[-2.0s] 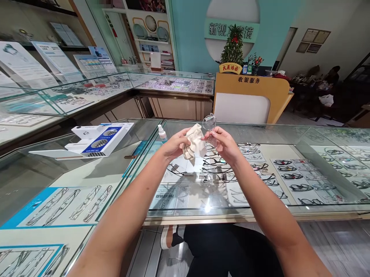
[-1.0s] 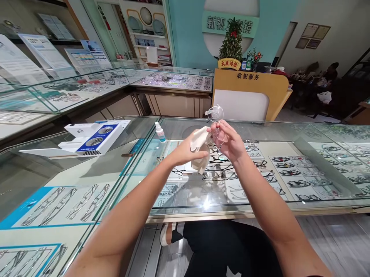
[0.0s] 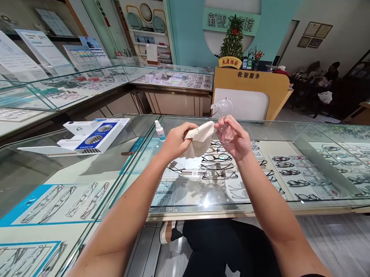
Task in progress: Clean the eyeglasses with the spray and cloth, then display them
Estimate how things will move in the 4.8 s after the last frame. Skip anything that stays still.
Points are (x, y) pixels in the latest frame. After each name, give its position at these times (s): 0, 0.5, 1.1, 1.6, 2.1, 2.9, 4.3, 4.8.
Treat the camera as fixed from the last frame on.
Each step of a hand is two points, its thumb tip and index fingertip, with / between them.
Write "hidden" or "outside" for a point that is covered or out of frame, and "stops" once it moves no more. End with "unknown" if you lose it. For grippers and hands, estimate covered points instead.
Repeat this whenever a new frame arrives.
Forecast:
cream cleaning cloth: (199, 138) (186, 135) (185, 143) (191, 137) (199, 136) (198, 134) (197, 136) (198, 133)
silver wire-frame eyeglasses: (224, 118) (210, 125) (202, 131) (202, 131) (203, 131) (199, 135) stops
left hand: (190, 138)/(198, 131) (177, 130)/(183, 122) (182, 131)/(180, 129) (188, 129)/(186, 128) (197, 130)/(199, 133) (202, 134)/(202, 129) (196, 127)/(198, 136) (191, 121)/(196, 135)
right hand: (226, 118)/(227, 123) (215, 128)/(218, 131) (201, 134)/(205, 138) (198, 137)/(202, 139) (199, 138)/(202, 139) (198, 142)/(198, 142) (201, 140)/(201, 143) (198, 141)/(198, 143)

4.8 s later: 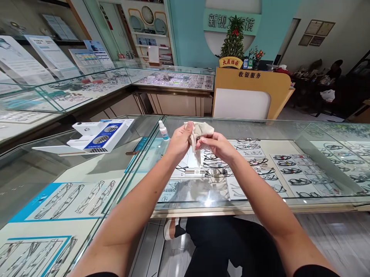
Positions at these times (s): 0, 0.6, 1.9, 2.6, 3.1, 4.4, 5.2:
cream cleaning cloth: (200, 132) (207, 146) (205, 142) (206, 142) (207, 144) hidden (192, 136)
silver wire-frame eyeglasses: (201, 136) (213, 123) (209, 124) (209, 123) (209, 123) (223, 116) (209, 135)
left hand: (193, 120)/(198, 134) (205, 130)/(208, 143) (215, 138)/(211, 136) (216, 140)/(213, 135) (212, 135)/(211, 139) unknown
right hand: (200, 139)/(200, 142) (215, 126)/(217, 130) (208, 129)/(210, 132) (210, 126)/(212, 130) (211, 126)/(213, 131) (224, 117)/(226, 121) (213, 133)/(216, 138)

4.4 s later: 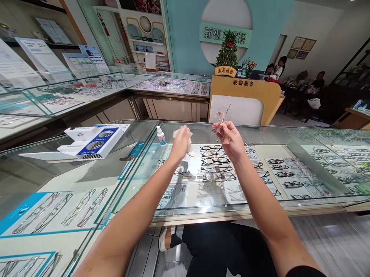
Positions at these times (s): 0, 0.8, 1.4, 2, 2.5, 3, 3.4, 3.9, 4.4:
silver wire-frame eyeglasses: (220, 122) (208, 141) (206, 133) (214, 80) (220, 84) (220, 83) (218, 81) stops
right hand: (222, 124)/(223, 127) (211, 138)/(214, 144) (212, 143)/(214, 128) (229, 100)/(236, 69) (235, 99)/(241, 78) (235, 101)/(240, 82) (234, 99)/(237, 82) stops

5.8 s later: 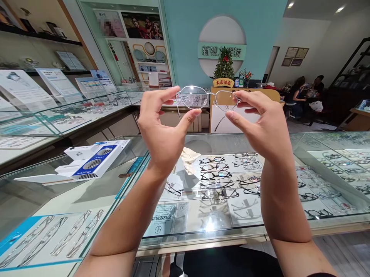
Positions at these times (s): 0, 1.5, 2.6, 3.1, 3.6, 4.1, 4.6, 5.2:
silver wire-frame eyeglasses: (209, 98) (207, 97) (204, 95) (202, 95) (203, 96) stops
left hand: (203, 111)/(183, 90) (197, 110)/(178, 91) (195, 109)/(174, 81) (194, 110)/(167, 81) (195, 114)/(169, 86) (193, 110)/(168, 84) (195, 112)/(170, 83) (200, 114)/(174, 83)
right hand: (224, 112)/(224, 98) (224, 113)/(223, 93) (219, 112)/(222, 81) (220, 111)/(221, 82) (228, 101)/(224, 91) (237, 94)/(229, 94) (237, 94)/(226, 85) (237, 93)/(226, 87)

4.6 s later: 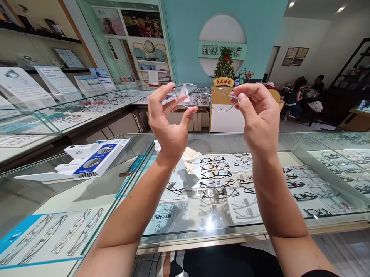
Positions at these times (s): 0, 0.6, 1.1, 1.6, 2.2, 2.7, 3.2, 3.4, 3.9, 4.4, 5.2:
silver wire-frame eyeglasses: (205, 96) (205, 97) (210, 114) (215, 125) (250, 160) (266, 168) (255, 160) hidden hidden hidden hidden
dark round-frame eyeglasses: hidden hidden hidden hidden hidden hidden hidden hidden (246, 156) (248, 149) (199, 147)
left hand: (196, 110)/(171, 81) (201, 113)/(176, 82) (211, 122)/(199, 92) (211, 131)/(209, 97) (206, 129)/(208, 116) (215, 139)/(211, 121) (215, 137)/(210, 123) (214, 136)/(211, 123) (210, 135)/(203, 136) (208, 132)/(199, 143) (202, 148)/(196, 155)
right hand: (239, 93)/(228, 84) (238, 92)/(227, 86) (222, 107)/(222, 113) (219, 125)/(219, 129) (249, 159)/(252, 160) (264, 164)/(268, 164) (255, 162)/(260, 163) (253, 162)/(258, 166) (250, 163)/(247, 160) (254, 149)/(252, 148) (203, 151)/(197, 150)

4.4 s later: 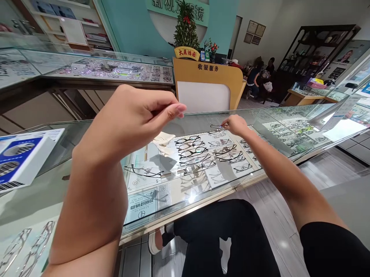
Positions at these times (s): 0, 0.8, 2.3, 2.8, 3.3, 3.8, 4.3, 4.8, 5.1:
dark round-frame eyeglasses: (219, 127) (171, 129) (183, 137) (179, 137) (184, 130) (184, 130) (194, 118) (197, 117) (198, 117)
left hand: (183, 108)/(174, 121) (176, 128)/(169, 137) (157, 129)/(158, 134) (155, 129)/(157, 132) (154, 130)/(153, 127) (180, 140)/(181, 134) (179, 138)/(178, 140) (180, 139)/(182, 134) (122, 127)/(110, 117)
right hand: (224, 126)/(221, 126) (177, 132)/(169, 133) (184, 138)/(187, 140) (182, 138)/(185, 141) (187, 129)/(191, 132) (188, 128)/(191, 132) (196, 119)/(198, 123) stops

